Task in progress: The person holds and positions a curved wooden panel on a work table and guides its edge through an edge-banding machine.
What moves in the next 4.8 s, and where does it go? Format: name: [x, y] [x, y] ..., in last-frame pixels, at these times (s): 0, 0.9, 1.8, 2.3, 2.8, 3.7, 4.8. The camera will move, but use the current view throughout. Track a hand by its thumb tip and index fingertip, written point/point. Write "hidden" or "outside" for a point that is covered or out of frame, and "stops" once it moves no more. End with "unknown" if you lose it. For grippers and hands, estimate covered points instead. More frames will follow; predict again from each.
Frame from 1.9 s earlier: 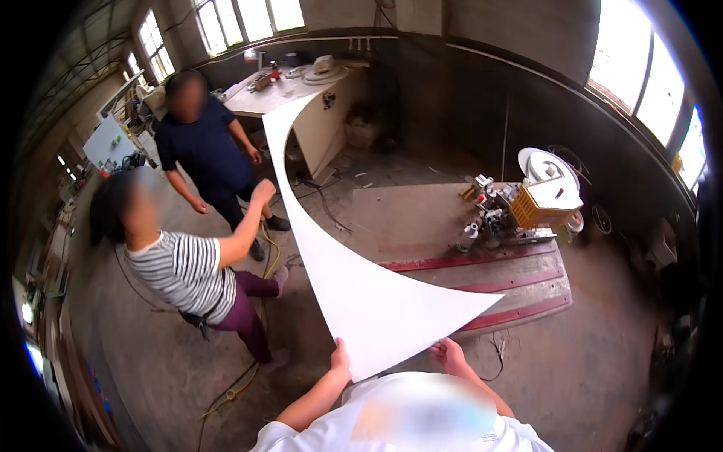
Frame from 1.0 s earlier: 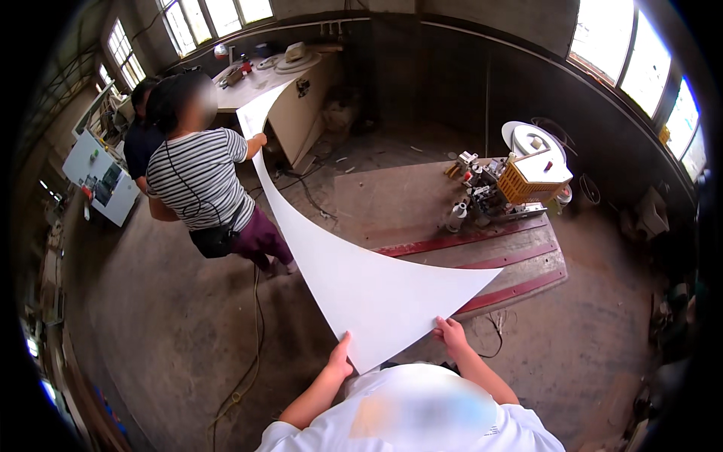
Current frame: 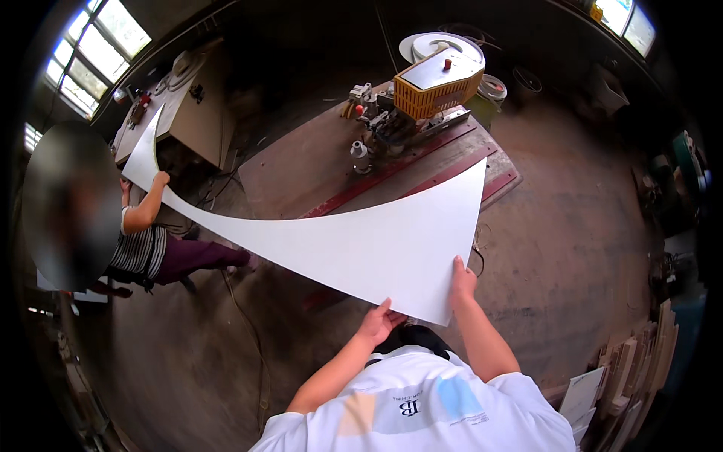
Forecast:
white curved wooden panel: [316, 243] [385, 256] [397, 239] [402, 236] [430, 239] [442, 231] [436, 218]
left hand: [389, 299]/[397, 296] [432, 274]/[433, 268] [452, 242]/[446, 233] [397, 246]/[394, 222] [433, 245]/[425, 221] [348, 231]/[331, 213] [368, 219]/[349, 205]
right hand: [458, 257]/[451, 265] [574, 262]/[572, 265] [563, 216]/[548, 219] [568, 201]/[556, 206] [538, 205]/[527, 210] [574, 188]/[565, 193] [548, 176]/[539, 187]

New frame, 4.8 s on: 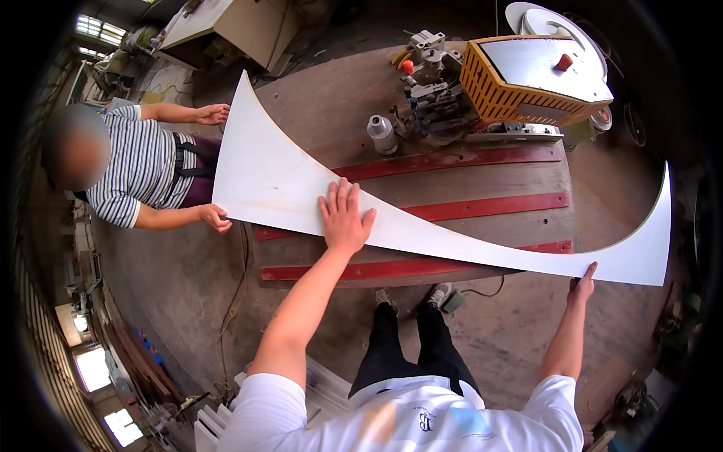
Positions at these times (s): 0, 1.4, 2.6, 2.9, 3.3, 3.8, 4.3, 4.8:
white curved wooden panel: [452, 243] [414, 230] [424, 237] [407, 239] [413, 242] [419, 247] [399, 231] [407, 233]
left hand: [371, 209]/[353, 183] [366, 215]/[345, 186] [238, 178]/[227, 175] [229, 181]/[218, 177] [232, 182]/[222, 177] [231, 181]/[220, 178] [350, 202]/[364, 192] [306, 153]/[318, 152]
right hand: [604, 264]/[588, 266] [420, 207]/[428, 213] [422, 215]/[429, 219] [409, 214]/[417, 219] [410, 211]/[418, 216] [404, 217]/[415, 222] [414, 213]/[422, 220] [415, 216]/[422, 222]

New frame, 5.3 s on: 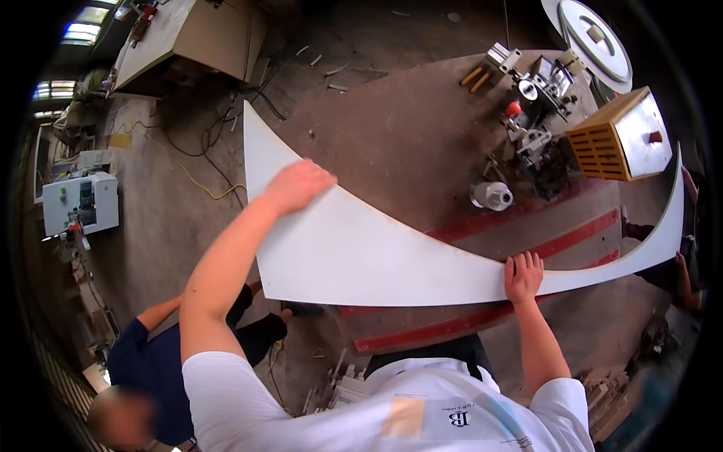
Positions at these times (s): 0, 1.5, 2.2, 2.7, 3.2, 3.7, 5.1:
white curved wooden panel: [474, 280] [530, 290] [468, 255] [457, 294] [492, 269] [493, 294] [495, 286]
left hand: [311, 168]/[319, 163] [103, 223]/[121, 189] [122, 276]/[143, 263] [121, 300]/[136, 274] [420, 295]/[415, 266] [198, 318]/[189, 298] [437, 293]/[444, 267]
right hand: [510, 258]/[516, 262] [544, 250]/[540, 259] [361, 367]/[357, 336] [432, 308]/[451, 271] [491, 264]/[506, 254] [489, 261]/[504, 251] [458, 299]/[477, 267]

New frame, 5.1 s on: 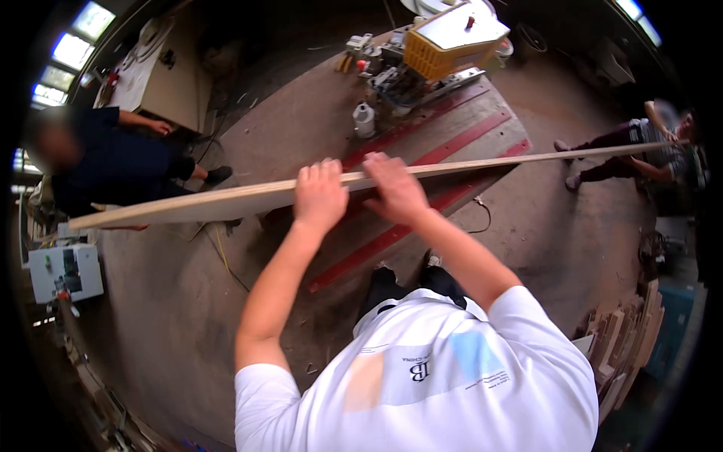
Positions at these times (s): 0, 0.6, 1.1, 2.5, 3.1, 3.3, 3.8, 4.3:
white curved wooden panel: [390, 174] [472, 164] [503, 163] [583, 153] [599, 150] [584, 153] [564, 154] [499, 162]
left hand: [342, 188]/[336, 162] [343, 190]/[341, 166] [426, 180]/[425, 169] [507, 166]/[507, 162] [504, 167]/[504, 161] [505, 168]/[505, 163] [503, 167]/[504, 160] [482, 170]/[478, 157]
right hand: [371, 202]/[368, 163] [547, 164]/[562, 142] [591, 169]/[605, 150] [648, 148]/[652, 128] [673, 136]/[678, 123] [646, 160]/[649, 142] [616, 171]/[619, 149] [580, 217]/[575, 206]

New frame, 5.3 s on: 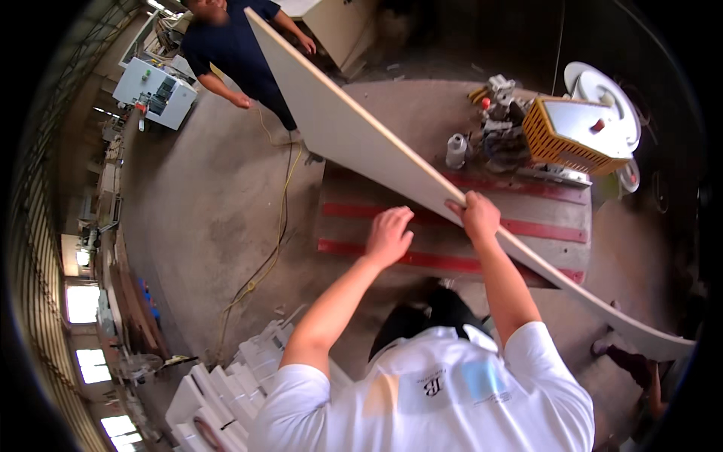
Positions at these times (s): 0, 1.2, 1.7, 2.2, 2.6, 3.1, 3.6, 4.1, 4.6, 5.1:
white curved wooden panel: [480, 224] [473, 350] [522, 360] [532, 361] [519, 355] [529, 362] [528, 361] [553, 354] [547, 339] [553, 323]
left hand: [410, 234]/[411, 212] [323, 252]/[320, 258] [377, 273]/[367, 277] [405, 283]/[398, 289] [412, 293]/[401, 280] [436, 199]/[434, 178] [430, 198]/[429, 177] [436, 200]/[434, 179] [442, 196]/[435, 175] [447, 187]/[436, 166]
right hand: [449, 204]/[468, 205] [473, 343]/[489, 348] [524, 346]/[529, 351] [555, 359]/[559, 365] [513, 359]/[509, 360] [515, 373]/[505, 380] [658, 267]/[663, 254] [536, 375]/[535, 388] [514, 371]/[507, 369] [426, 416]/[426, 415]

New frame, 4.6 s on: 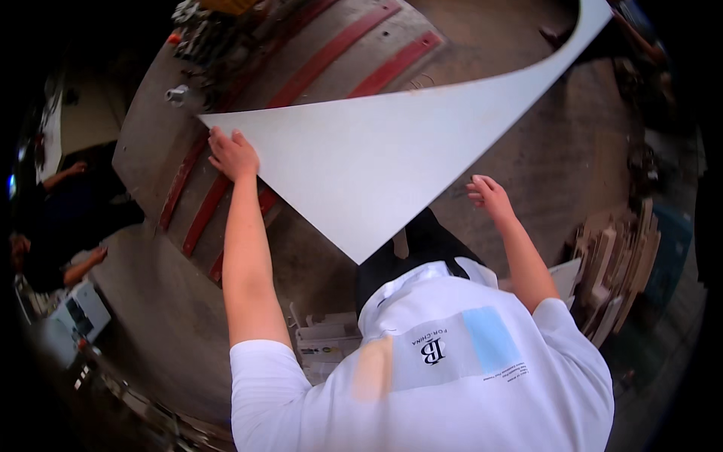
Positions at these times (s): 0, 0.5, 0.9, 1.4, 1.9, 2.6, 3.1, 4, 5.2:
white curved wooden panel: [474, 119] [464, 100] [450, 106] [461, 98] [481, 80] [482, 69] [450, 63] [439, 60] [439, 61]
left hand: [235, 131]/[213, 127] [230, 120]/[208, 119] [241, 122]/[216, 121] [245, 122]/[221, 121] [262, 116]/[234, 114] unknown
right hand: [475, 177]/[470, 179] [457, 281]/[457, 278] [470, 268]/[470, 263] [489, 182]/[488, 176] [483, 107]/[479, 116] [493, 83]/[491, 96] [488, 75]/[487, 86] [475, 88]/[474, 96] [478, 86]/[477, 94]

